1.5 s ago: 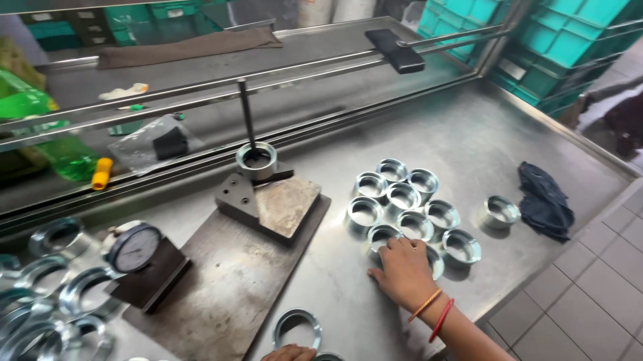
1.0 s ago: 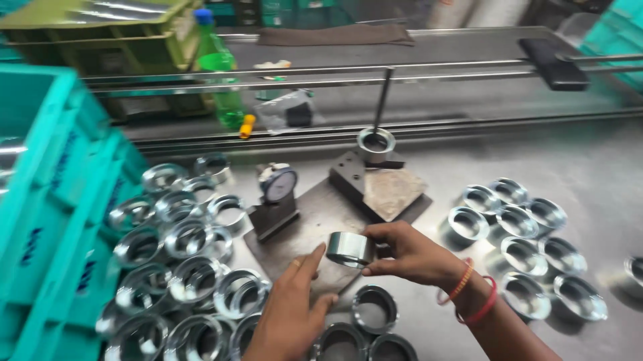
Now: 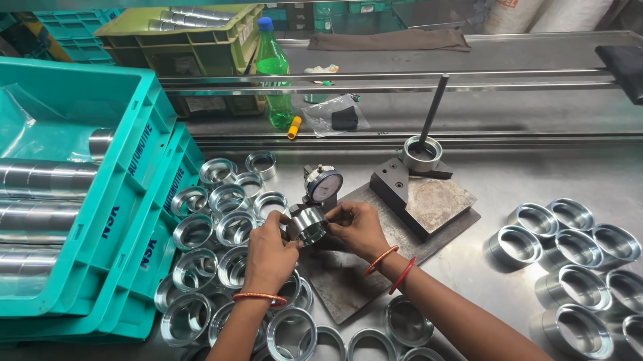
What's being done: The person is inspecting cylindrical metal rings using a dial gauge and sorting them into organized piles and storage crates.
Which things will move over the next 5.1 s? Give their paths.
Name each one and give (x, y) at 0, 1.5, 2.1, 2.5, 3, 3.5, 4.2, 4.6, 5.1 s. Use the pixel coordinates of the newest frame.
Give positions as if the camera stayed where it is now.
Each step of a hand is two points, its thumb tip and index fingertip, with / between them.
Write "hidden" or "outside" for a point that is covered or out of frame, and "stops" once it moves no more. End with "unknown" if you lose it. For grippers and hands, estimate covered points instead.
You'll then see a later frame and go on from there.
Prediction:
shiny metal ring: (308, 226) (320, 217) (322, 218) (422, 229) (461, 314) stops
shiny metal ring: (515, 247) (515, 247) (515, 247) (515, 247) (515, 247) (467, 230) (310, 226) (305, 222) (313, 219)
left hand: (298, 241)/(288, 221) (323, 227)/(291, 208) (329, 226)/(294, 214) (316, 229)/(281, 214) (311, 242)/(289, 228) (320, 252)/(306, 229) (297, 247)/(290, 232) (290, 240)/(281, 221) (301, 231)/(287, 198)
right hand: (330, 226)/(326, 219) (336, 224)/(334, 218) (338, 215)/(338, 204) (435, 228)/(440, 221) (487, 268)/(490, 264) (465, 249)/(464, 238) (328, 227)/(320, 210) (327, 223)/(328, 218) (334, 222)/(332, 219)

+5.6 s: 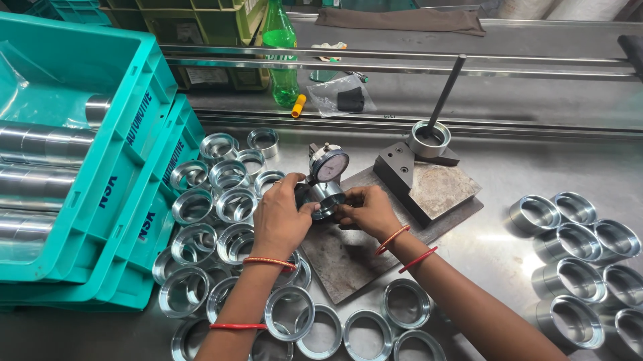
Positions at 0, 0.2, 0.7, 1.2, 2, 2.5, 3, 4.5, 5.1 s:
shiny metal ring: (325, 200) (326, 200) (326, 198) (329, 197) (488, 256) (465, 264) stops
shiny metal ring: (535, 216) (535, 216) (535, 216) (535, 216) (535, 216) (535, 207) (407, 223) (324, 197) (328, 197)
left hand: (317, 205)/(301, 179) (319, 204)/(301, 179) (321, 203)/(302, 182) (329, 202)/(305, 183) (369, 262)/(353, 241) (327, 240)/(312, 222) (320, 242)/(311, 211) (328, 204)/(301, 182) (335, 199)/(302, 185)
right hand: (338, 208)/(336, 205) (339, 205)/(336, 200) (343, 198)/(342, 189) (343, 194)/(347, 184) (502, 255)/(509, 261) (507, 221)/(524, 214) (419, 240)/(408, 213) (340, 206)/(336, 203) (341, 203)/(339, 198)

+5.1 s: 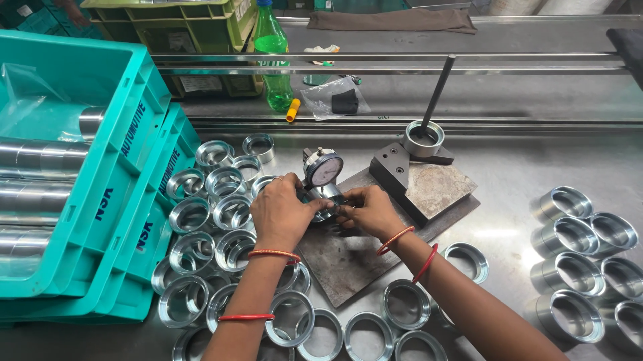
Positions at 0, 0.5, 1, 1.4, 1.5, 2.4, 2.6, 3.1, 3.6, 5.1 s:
shiny metal ring: (323, 203) (325, 200) (321, 204) (309, 206) (306, 206) (320, 204) (322, 203) (324, 202) (326, 203) (410, 304)
left hand: (331, 205)/(298, 192) (335, 204)/(298, 191) (325, 217)/(297, 190) (298, 228)/(299, 181) (298, 229)/(299, 182) (321, 211)/(299, 190) (322, 211)/(299, 192) (325, 208)/(300, 190) (329, 207)/(300, 193) (334, 225)/(300, 203)
right hand: (338, 208)/(336, 202) (337, 200)/(339, 192) (339, 203)/(340, 197) (321, 208)/(327, 205) (319, 208)/(325, 206) (341, 209)/(337, 200) (349, 206)/(344, 198) (364, 207)/(357, 201) (366, 210)/(359, 203) (422, 293)/(415, 287)

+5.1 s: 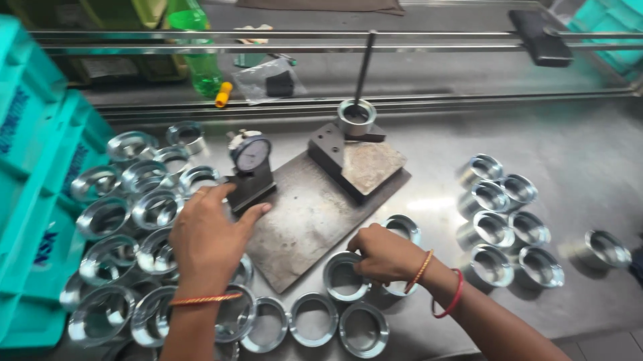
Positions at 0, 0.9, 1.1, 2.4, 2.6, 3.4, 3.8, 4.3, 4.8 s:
shiny metal ring: (487, 197) (461, 184) (420, 178) (242, 195) (245, 192) (258, 188) (257, 188) (256, 190) (272, 188)
left hand: (267, 208)/(230, 189) (258, 218)/(228, 197) (270, 222)/(246, 195) (239, 213)/(222, 197) (243, 210)/(216, 176) (260, 197)/(231, 177) (263, 196)/(229, 181) (264, 197)/(229, 183) (272, 198)/(230, 180)
right hand: (361, 265)/(355, 260) (457, 191)/(460, 191) (422, 196)/(420, 186) (270, 194)/(264, 186) (272, 192)/(269, 187) (280, 197)/(274, 191) (280, 198)/(277, 192) (275, 189)/(274, 177) (285, 184)/(286, 170)

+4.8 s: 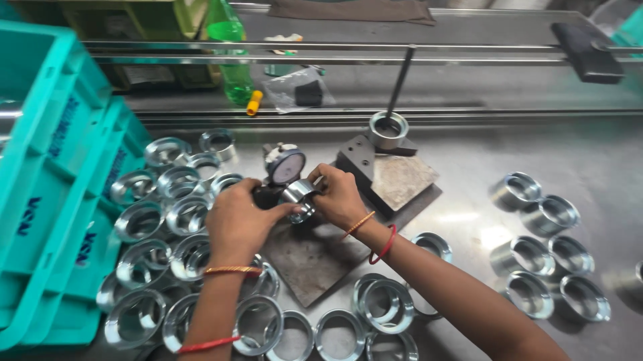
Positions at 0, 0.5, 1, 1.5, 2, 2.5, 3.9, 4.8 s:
shiny metal ring: (299, 200) (466, 207) (450, 225) stops
shiny metal ring: (516, 192) (516, 192) (512, 183) (434, 183) (267, 210) (272, 201) (286, 196) (287, 194)
left hand: (300, 210)/(259, 189) (284, 230)/(252, 202) (286, 231)/(257, 206) (278, 234)/(255, 208) (258, 230)/(248, 208) (265, 218)/(244, 197) (287, 203)/(257, 185) (290, 203)/(254, 185)
right hand: (311, 195)/(312, 181) (476, 207)/(482, 202) (492, 190)/(506, 184) (443, 198)/(439, 183) (289, 216)/(279, 192) (296, 200)/(293, 192) (301, 205)/(299, 200) (302, 191)/(301, 179)

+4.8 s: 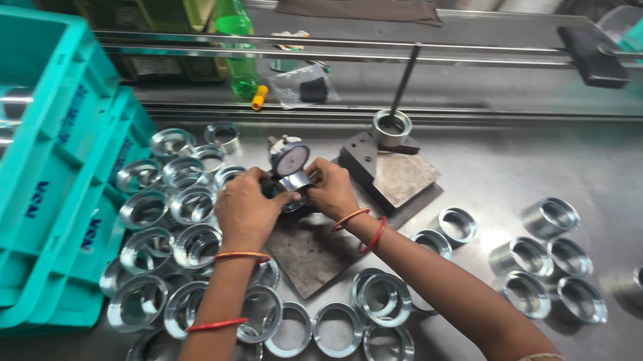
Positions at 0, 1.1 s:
shiny metal ring: (294, 191) (440, 251)
left hand: (298, 198)/(264, 180) (286, 218)/(255, 201)
right hand: (310, 188)/(310, 176) (511, 259)/(529, 261)

